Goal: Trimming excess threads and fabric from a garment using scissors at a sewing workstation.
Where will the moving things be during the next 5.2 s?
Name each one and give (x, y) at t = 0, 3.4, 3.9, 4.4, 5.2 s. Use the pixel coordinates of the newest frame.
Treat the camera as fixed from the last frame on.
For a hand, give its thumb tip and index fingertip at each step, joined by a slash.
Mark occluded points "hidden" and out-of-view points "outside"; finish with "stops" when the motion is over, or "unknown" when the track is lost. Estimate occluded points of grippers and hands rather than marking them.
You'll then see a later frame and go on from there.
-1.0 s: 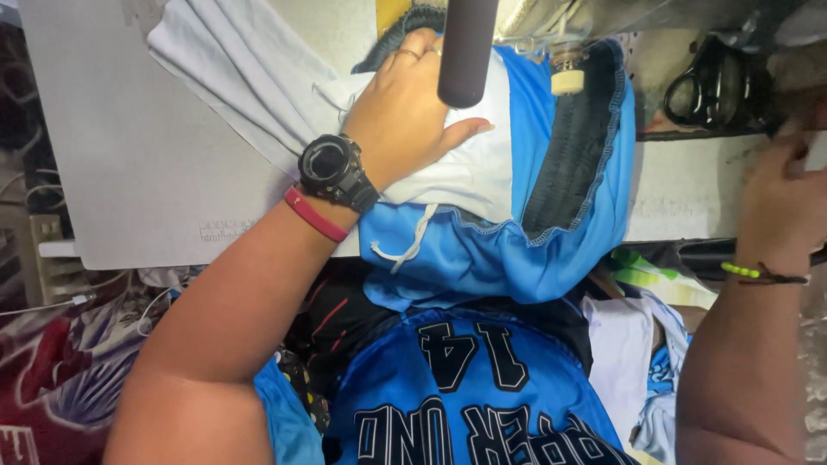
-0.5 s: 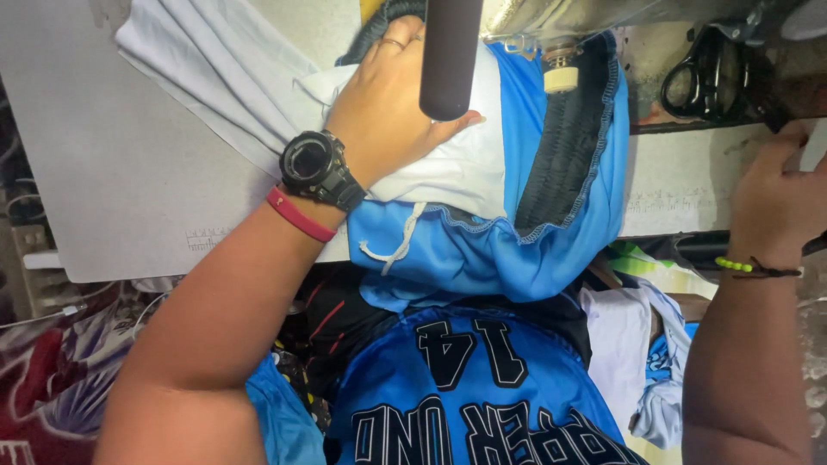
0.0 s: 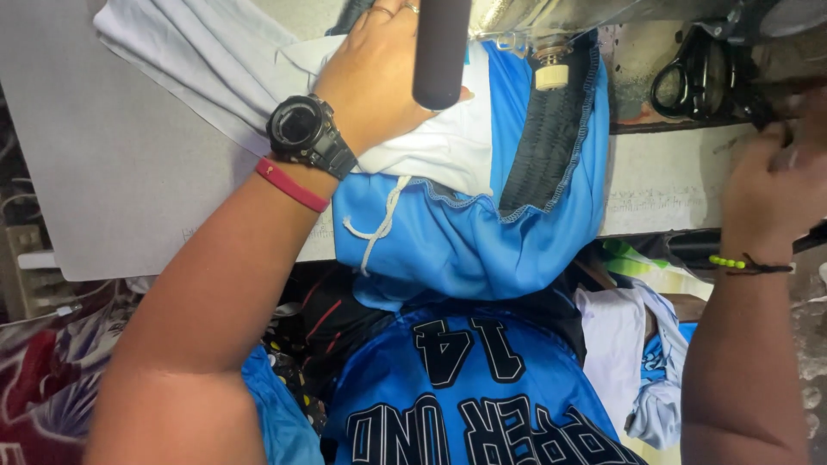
blue shorts with white lining: (459, 149) (434, 165) (424, 213) (436, 231) (425, 233)
small blue thread snips: (760, 108) (760, 108) (760, 108) (746, 126) (487, 231)
left hand: (467, 89)/(439, 55) (488, 147)/(435, 34) (464, 265)/(448, 147) (469, 163)/(467, 182) (457, 181)/(459, 210)

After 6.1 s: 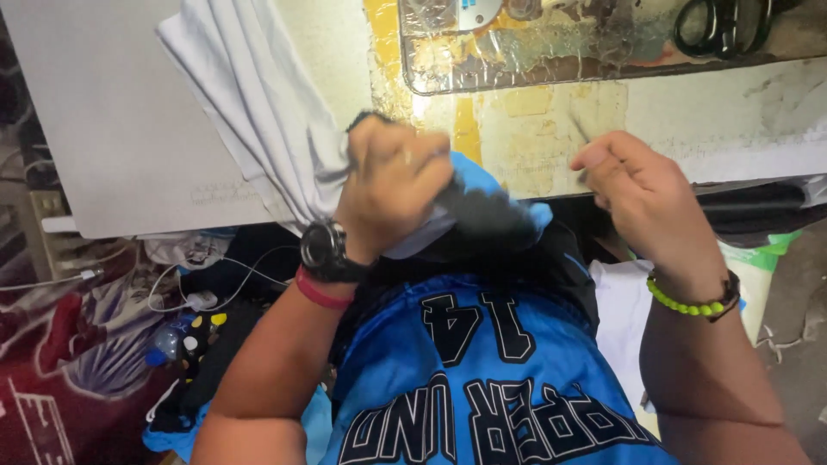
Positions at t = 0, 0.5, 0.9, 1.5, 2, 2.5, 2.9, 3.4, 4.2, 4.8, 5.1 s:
blue shorts with white lining: (420, 187) (420, 196) (422, 202) (396, 204) (393, 197) (392, 198) (400, 195) (417, 179) (410, 167) (257, 144) (273, 155)
small blue thread snips: (588, 139) (492, 181) (639, 91) (712, 83) stops
left hand: (464, 167)/(433, 178) (453, 208)/(424, 218) (455, 202)/(426, 217) (427, 178)/(405, 196) (419, 170)/(398, 184) (422, 167)/(402, 179) (414, 192)/(440, 158) outside/(443, 15) (349, 20)/outside (263, 61)/(258, 35) (289, 87)/(273, 62)
right hand: (592, 150)/(572, 175) (507, 179)/(509, 220) (634, 103)/(643, 123) (467, 130)/(468, 124) (466, 129)/(471, 133) (464, 253)/(491, 258) (573, 249)/(565, 225) (609, 86)/(593, 90) (445, 119)/(468, 85) (313, 174)/(304, 160) (358, 175)/(391, 167)

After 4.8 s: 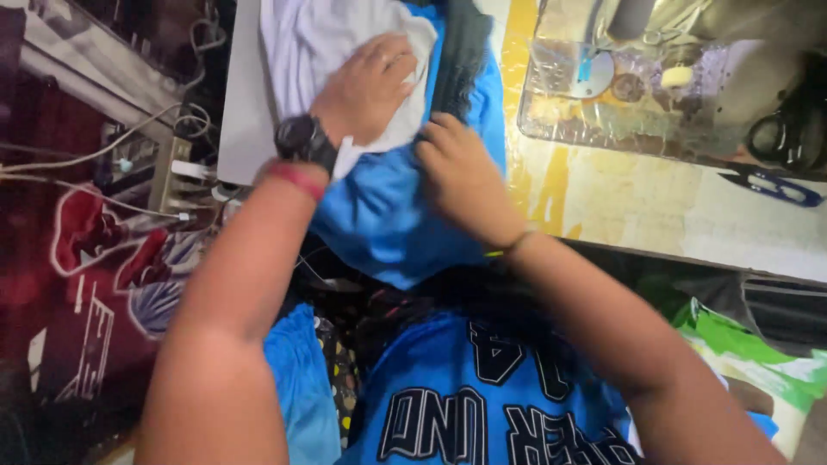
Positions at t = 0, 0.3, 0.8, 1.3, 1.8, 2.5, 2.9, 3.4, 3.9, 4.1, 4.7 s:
blue shorts with white lining: (394, 136) (408, 145) (414, 144) (427, 148) (419, 161) (429, 155) (432, 149) (439, 145) (454, 156) (451, 168) (465, 165)
left hand: (411, 81)/(414, 62) (422, 105)/(418, 83) (442, 107)/(441, 44) (453, 140)/(463, 103) (407, 109)/(335, 50) (433, 118)/(426, 92) (450, 121)/(446, 125) (455, 115)/(456, 121) (452, 139)/(389, 45) (455, 147)/(410, 115) (405, 82)/(418, 49)
right hand: (425, 172)/(424, 158) (469, 177)/(496, 179) (467, 156)/(453, 126) (477, 165)/(472, 154) (451, 175)/(448, 135) (466, 190)/(451, 139) (487, 178)/(490, 174) (493, 126)/(482, 121) (473, 145)/(471, 131) (470, 151)/(470, 133) (478, 162)/(467, 140)

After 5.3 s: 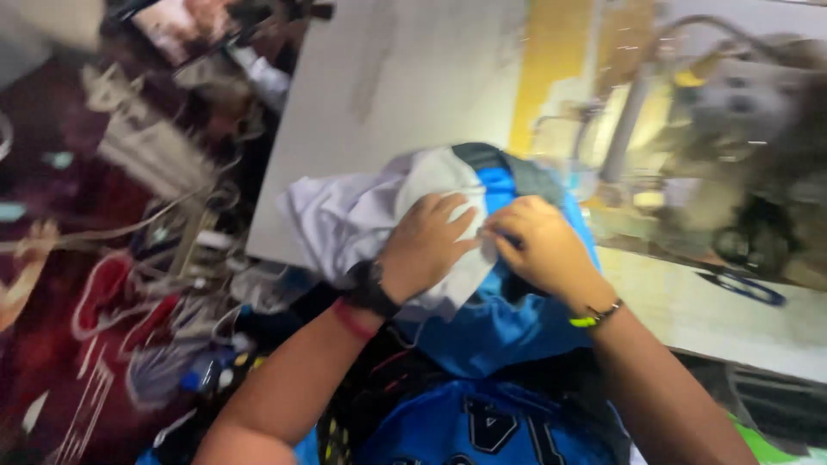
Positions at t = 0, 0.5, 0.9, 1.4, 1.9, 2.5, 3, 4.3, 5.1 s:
blue shorts with white lining: (459, 252) (458, 238) (460, 237) (455, 234) (459, 238) (458, 241) (457, 241) (469, 234) (461, 243)
left hand: (481, 240)/(477, 208) (473, 244)/(466, 205) (471, 239)/(464, 206) (470, 236)/(467, 230) (470, 228)/(466, 234) (456, 239)/(454, 225) (469, 232)/(463, 207) (478, 240)/(474, 229) (473, 241)/(475, 235)
right hand: (489, 235)/(489, 230) (481, 230)/(478, 216) (478, 225)/(479, 217) (500, 279)/(504, 279) unknown

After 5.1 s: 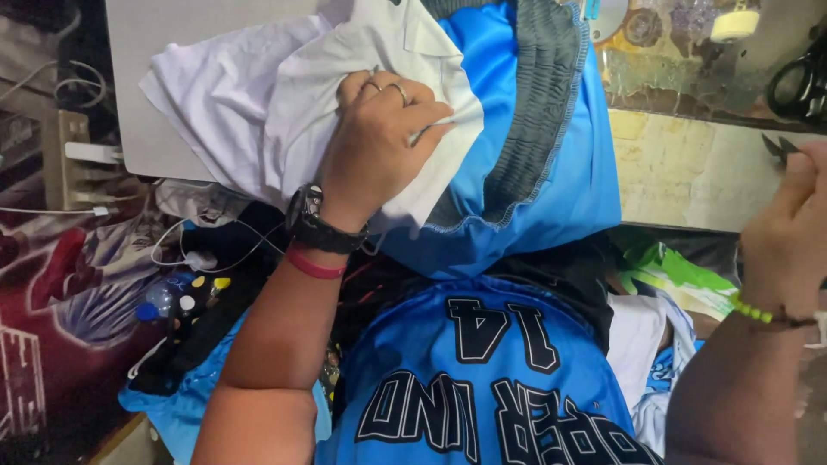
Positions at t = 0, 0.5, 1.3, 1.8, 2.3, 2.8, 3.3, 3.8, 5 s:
blue shorts with white lining: (433, 129) (418, 122) (409, 123) (413, 121) (416, 124) (423, 136) (430, 135) (432, 120) (414, 135)
small blue thread snips: (788, 155) (469, 181) (465, 167) (464, 164) (471, 166) hidden hidden hidden hidden
large black-handled scissors: (801, 84) (801, 84) (801, 84) (801, 84) (801, 84) (801, 84) (800, 85) (740, 168) (526, 263)
left hand: (448, 124)/(452, 115) (433, 113)/(448, 118) (428, 107)/(431, 127) (434, 109)/(443, 113) (439, 111)/(449, 111) (434, 117)/(447, 123) (451, 126)/(448, 119) (441, 120)/(442, 120) (431, 113)/(436, 129)
right hand: (795, 161)/(783, 153) (477, 162)/(459, 203) (468, 150)/(460, 187) (465, 148)/(469, 188) (471, 152)/(474, 190) (719, 153)/(720, 178) (804, 91)/(798, 112) (751, 188)/(758, 196) (524, 332)/(560, 345)

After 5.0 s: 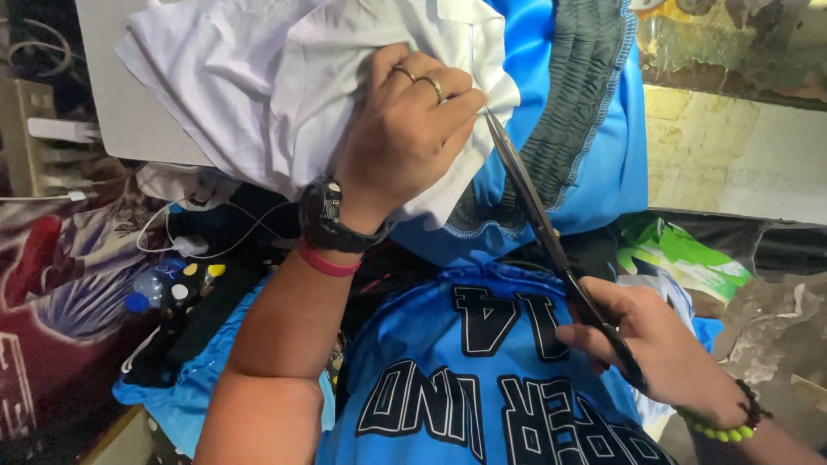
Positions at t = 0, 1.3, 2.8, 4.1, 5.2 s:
blue shorts with white lining: (446, 116) (454, 116) (464, 122) stops
large black-handled scissors: (558, 256) (561, 258) (638, 190) (557, 234) (541, 243)
left hand: (465, 91)/(472, 110) (467, 86)/(478, 100) (495, 123)/(460, 34) (480, 140)/(440, 22) (480, 147)/(464, 43)
right hand: (555, 328)/(592, 341) (551, 318)/(589, 340) (569, 272)/(573, 239) (576, 302)/(597, 327) (551, 308)/(579, 330)

